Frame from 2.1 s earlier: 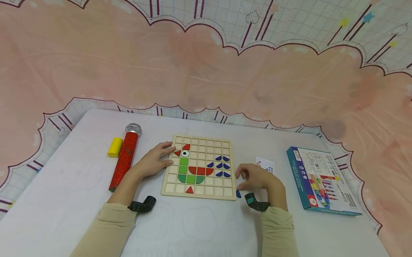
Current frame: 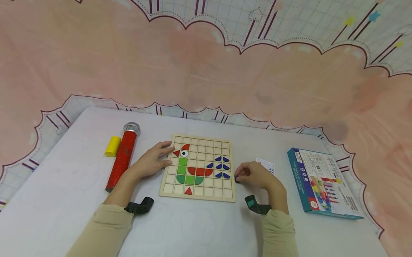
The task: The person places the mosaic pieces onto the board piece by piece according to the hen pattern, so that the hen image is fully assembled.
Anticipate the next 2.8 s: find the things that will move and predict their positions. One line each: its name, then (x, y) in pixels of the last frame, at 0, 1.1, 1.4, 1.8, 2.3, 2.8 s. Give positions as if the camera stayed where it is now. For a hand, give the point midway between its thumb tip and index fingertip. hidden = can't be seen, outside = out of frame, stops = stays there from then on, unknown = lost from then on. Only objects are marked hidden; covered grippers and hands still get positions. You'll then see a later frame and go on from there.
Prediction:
small blue mosaic piece: (237, 180) (231, 181) (231, 183) (229, 184) stops
right hand: (231, 178) (224, 179) (225, 181) (225, 184) stops

